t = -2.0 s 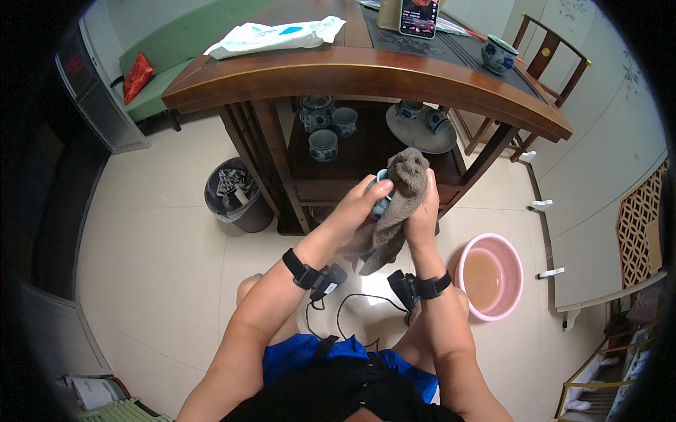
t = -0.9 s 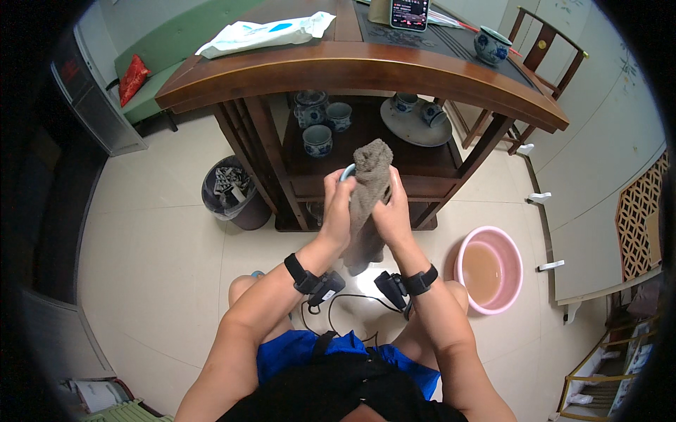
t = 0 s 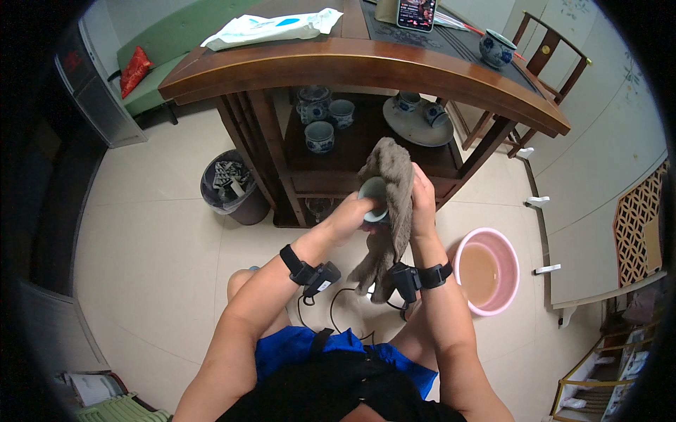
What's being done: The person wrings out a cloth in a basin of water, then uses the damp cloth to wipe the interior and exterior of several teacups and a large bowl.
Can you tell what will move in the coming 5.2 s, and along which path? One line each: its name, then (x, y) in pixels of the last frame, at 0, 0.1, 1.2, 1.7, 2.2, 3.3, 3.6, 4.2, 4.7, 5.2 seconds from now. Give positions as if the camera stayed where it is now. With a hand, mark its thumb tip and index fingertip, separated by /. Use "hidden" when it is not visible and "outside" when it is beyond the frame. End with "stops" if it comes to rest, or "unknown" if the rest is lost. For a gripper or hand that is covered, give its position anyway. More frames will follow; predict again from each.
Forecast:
gray-brown cloth: (395, 198) (395, 197) (388, 212) (369, 183) (365, 196) (370, 194) (382, 200) (387, 177) (391, 199) (384, 187)
blue-and-white porcelain teacup: (374, 199) (373, 197) (369, 202) hidden hidden hidden (369, 180) (361, 166) (369, 184) (363, 186)
left hand: (381, 195)/(388, 202) (380, 192)/(389, 196) (377, 204)/(368, 165) (379, 199)/(366, 168) (364, 181)/(384, 181) (363, 182)/(358, 155) (367, 188)/(369, 159) (378, 178)/(370, 147) (388, 186)/(377, 171) (385, 186)/(379, 172)
right hand: (407, 172)/(393, 166) (406, 172)/(394, 164) (393, 177)/(376, 174) (369, 188)/(396, 166) (373, 190)/(379, 162) (373, 178)/(381, 166) (401, 170)/(388, 170) (378, 183)/(388, 156) (391, 190)/(394, 166) (376, 187)/(383, 163)

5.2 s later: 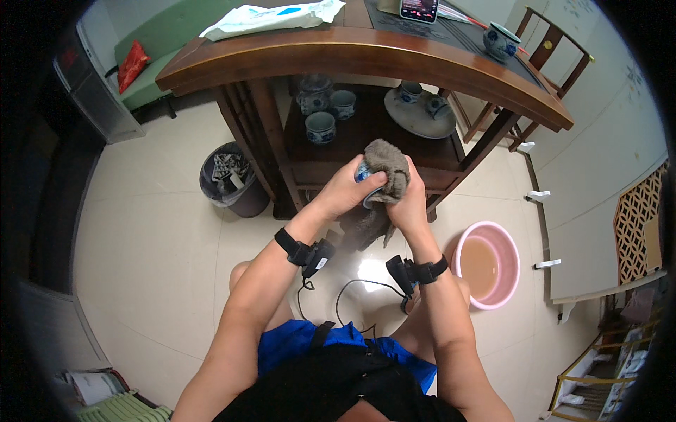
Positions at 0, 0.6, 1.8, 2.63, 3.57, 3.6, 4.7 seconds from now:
gray-brown cloth: (387, 177) (361, 240) (378, 191) (401, 181) (384, 184) stops
blue-and-white porcelain teacup: (365, 176) (382, 174) (359, 175) (375, 168) (350, 157) (345, 154) (371, 156)
left hand: (388, 177)/(381, 162) (398, 183)/(372, 148) (367, 176)/(360, 169) (370, 157)/(370, 146) (324, 134)/(352, 135) (322, 134)/(350, 133) (365, 153)/(371, 134)
right hand: (378, 177)/(385, 154) (369, 179)/(366, 168) (381, 186)/(380, 169) (399, 177)/(400, 155) (378, 178)/(373, 163) (383, 176)/(377, 162) (397, 171)/(401, 160)

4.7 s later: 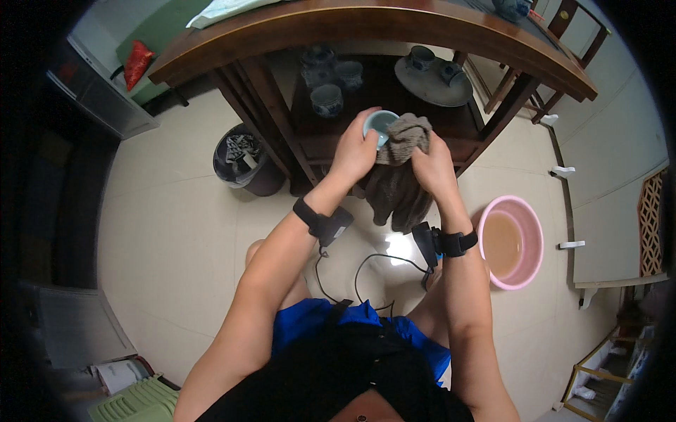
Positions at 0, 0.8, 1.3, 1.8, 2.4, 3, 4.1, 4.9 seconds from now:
gray-brown cloth: (401, 158) (435, 183) (436, 177) (437, 182) (475, 193) (489, 204) (432, 167) (406, 153)
blue-and-white porcelain teacup: (380, 129) (364, 99) stops
blue-and-white porcelain teacup: (451, 73) (451, 73) (451, 73) (451, 73) hidden hidden (396, 129) (381, 149)
left hand: (374, 126)/(380, 106) (363, 94)/(355, 93) (386, 112)/(368, 85) (396, 119)/(384, 100) (453, 80)/(461, 69) (478, 82)/(477, 65) (381, 114)/(400, 113) (388, 172)/(386, 120)
right hand: (410, 144)/(414, 133) (446, 165)/(444, 147) (446, 168)/(446, 147) (446, 179)/(447, 160) (476, 201)/(484, 180) (490, 212)/(499, 194) (405, 174)/(437, 124) (408, 121)/(389, 114)

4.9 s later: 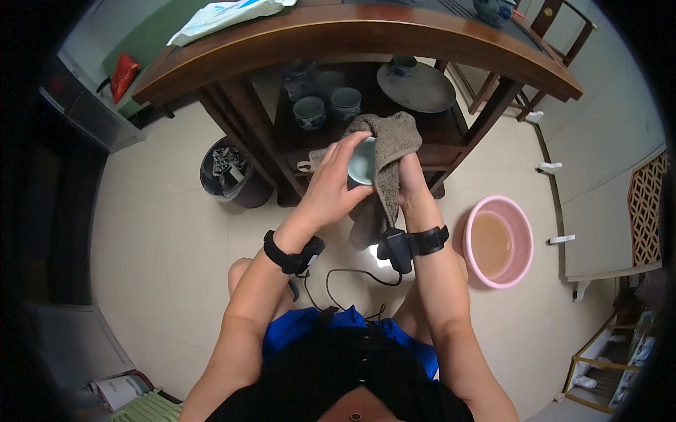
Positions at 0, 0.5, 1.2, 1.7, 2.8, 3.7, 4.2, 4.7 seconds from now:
gray-brown cloth: (389, 164) (382, 165) (394, 164) (353, 176) (367, 180) (389, 156) (381, 184) (384, 164)
blue-and-white porcelain teacup: (363, 161) (357, 173) (356, 158) (326, 182) hidden (365, 157) (351, 172) (340, 147)
left hand: (371, 185)/(367, 133) (360, 185)/(369, 146) (378, 175)/(363, 133) (327, 130)/(369, 142) (377, 182)/(385, 180) (375, 172)/(357, 139) (356, 169)/(334, 125) (311, 126)/(341, 122)
right hand: (390, 131)/(371, 125) (372, 164)/(370, 153) (383, 163)/(384, 149) (352, 192)/(355, 145) (366, 182)/(367, 147) (401, 163)/(397, 147) (395, 151)/(378, 142) (414, 133)/(388, 127)

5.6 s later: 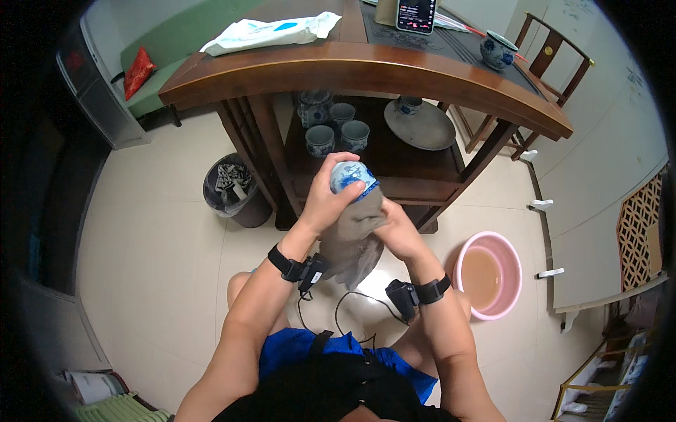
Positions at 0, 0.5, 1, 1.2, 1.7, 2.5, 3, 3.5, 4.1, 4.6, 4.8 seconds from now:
gray-brown cloth: (356, 230) (352, 228) (350, 226) (359, 220) (350, 237) (347, 243) (388, 208) (341, 221) (362, 240) (347, 270) (340, 283)
blue-and-white porcelain teacup: (354, 181) (352, 181) (346, 193) (353, 184) (345, 215) (347, 197) (330, 198) (340, 220) (351, 245) (354, 219) (364, 223)
left hand: (362, 186)/(356, 160) (359, 178)/(352, 157) (352, 187)/(343, 182) (360, 192)/(351, 164) (352, 191)/(342, 215) (347, 185)/(347, 176) (322, 169)/(345, 195) (346, 196)/(361, 202) (344, 191)/(363, 235) (358, 216)/(346, 196) (368, 227)/(362, 192)
right hand: (359, 225)/(355, 201) (349, 225)/(347, 202) (361, 225)/(352, 203) (361, 209)/(359, 192) (369, 239)/(352, 220) (354, 230)/(347, 210) (407, 195)/(404, 173) (351, 233)/(342, 191) (365, 228)/(360, 217) (348, 220)/(344, 212) (355, 213)/(349, 205)

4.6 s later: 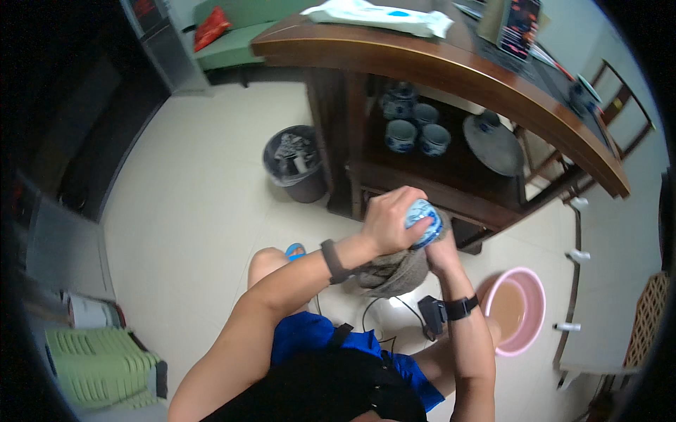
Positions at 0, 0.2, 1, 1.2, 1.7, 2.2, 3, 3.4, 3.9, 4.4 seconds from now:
gray-brown cloth: (396, 269) (388, 281) (420, 235) (406, 266) (459, 198) (440, 203) (449, 199) (442, 199) (446, 203) (453, 214)
blue-and-white porcelain teacup: (423, 223) (434, 229) (420, 206) (433, 215) (441, 187) (441, 186) (441, 183) (426, 186) (430, 189) (423, 179)
left hand: (428, 220)/(419, 197) (438, 234)/(440, 198) (422, 189)/(421, 182) (433, 206)/(431, 182) (442, 227)/(439, 167) (434, 215)/(435, 172) (428, 207)/(429, 161) (434, 212)/(436, 172) (432, 205)/(434, 158) (424, 176)/(431, 165)
right hand: (411, 220)/(408, 212) (421, 216)/(416, 206) (422, 206)/(426, 189) (421, 207)/(415, 196) (464, 204)/(474, 188) (443, 201)/(446, 174) (441, 198)/(445, 165) (435, 198)/(456, 174) (441, 195)/(450, 174) (471, 195)/(474, 179)

